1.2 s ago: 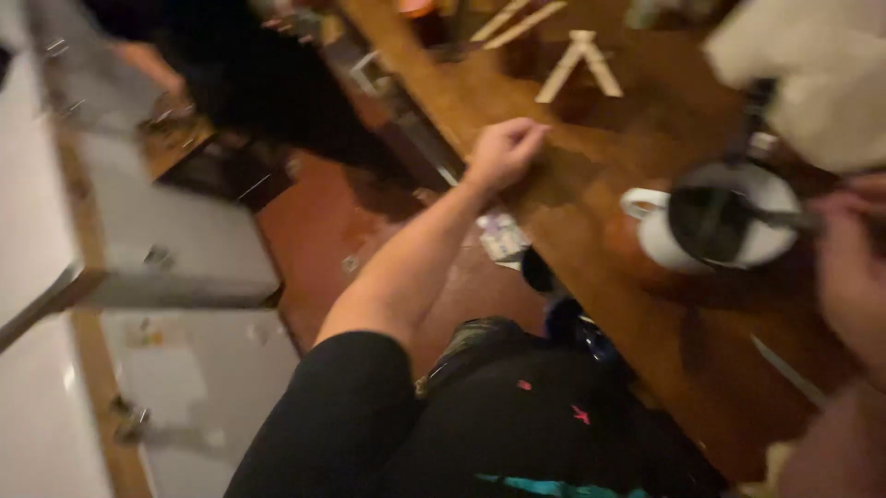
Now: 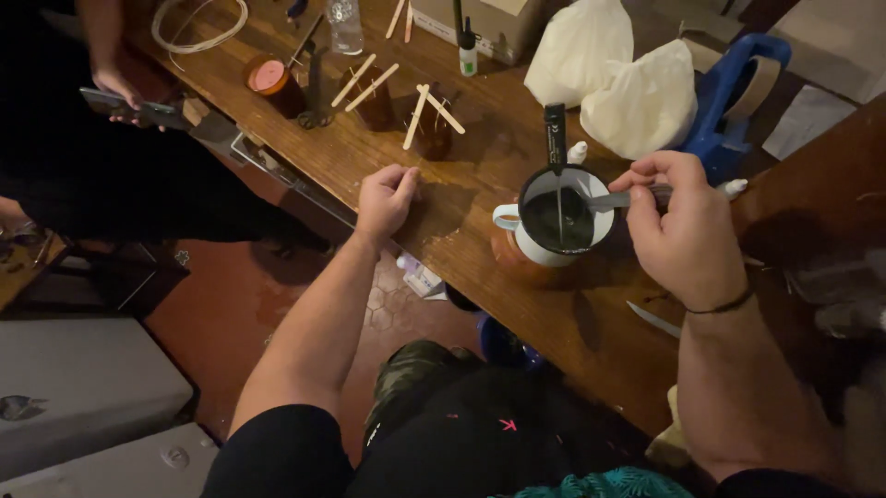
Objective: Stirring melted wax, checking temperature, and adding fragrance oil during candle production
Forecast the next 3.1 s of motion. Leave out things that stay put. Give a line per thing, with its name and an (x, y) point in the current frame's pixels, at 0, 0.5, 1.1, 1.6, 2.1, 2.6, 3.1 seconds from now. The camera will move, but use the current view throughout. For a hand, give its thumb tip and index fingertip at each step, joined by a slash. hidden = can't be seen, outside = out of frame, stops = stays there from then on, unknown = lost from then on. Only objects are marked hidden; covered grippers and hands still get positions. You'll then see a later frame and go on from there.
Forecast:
metal spoon: (616, 201) (602, 198) (585, 197) (594, 199) (601, 198) (606, 192) (609, 198)
left hand: (416, 170)/(411, 195) (416, 170)/(417, 186) (493, 108)/(490, 117) (564, 109)/(555, 109) (548, 99)/(565, 95) (537, 106)/(559, 102) (537, 106)/(556, 101)
right hand: (643, 191)/(642, 168) (628, 180)/(633, 155) (604, 193)/(602, 159) (620, 194)/(622, 161) (625, 197)/(632, 170) (632, 188)/(632, 167) (643, 193)/(644, 170)

